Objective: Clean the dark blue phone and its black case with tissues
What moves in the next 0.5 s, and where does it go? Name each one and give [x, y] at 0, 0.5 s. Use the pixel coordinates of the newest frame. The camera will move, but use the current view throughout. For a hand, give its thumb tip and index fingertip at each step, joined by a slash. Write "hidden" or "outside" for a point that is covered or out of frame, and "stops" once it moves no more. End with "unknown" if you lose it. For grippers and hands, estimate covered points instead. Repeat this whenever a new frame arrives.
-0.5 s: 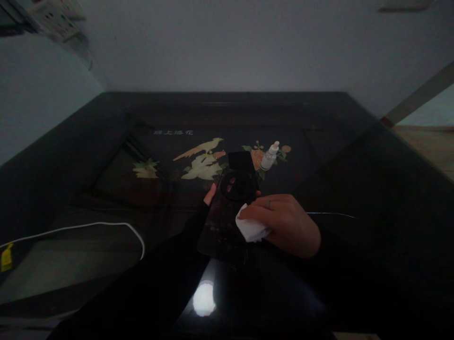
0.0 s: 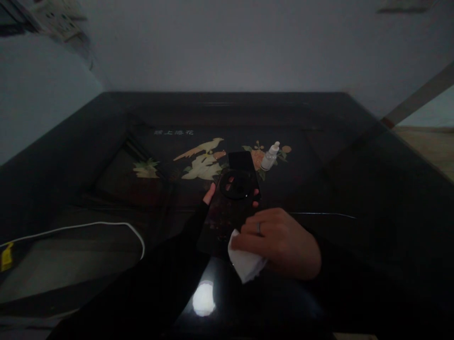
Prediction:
white tissue: [245, 259] [259, 208]
left hand: [215, 184]/[248, 185] [216, 188]/[248, 200]
right hand: [242, 241]/[237, 244] [260, 206]/[250, 202]

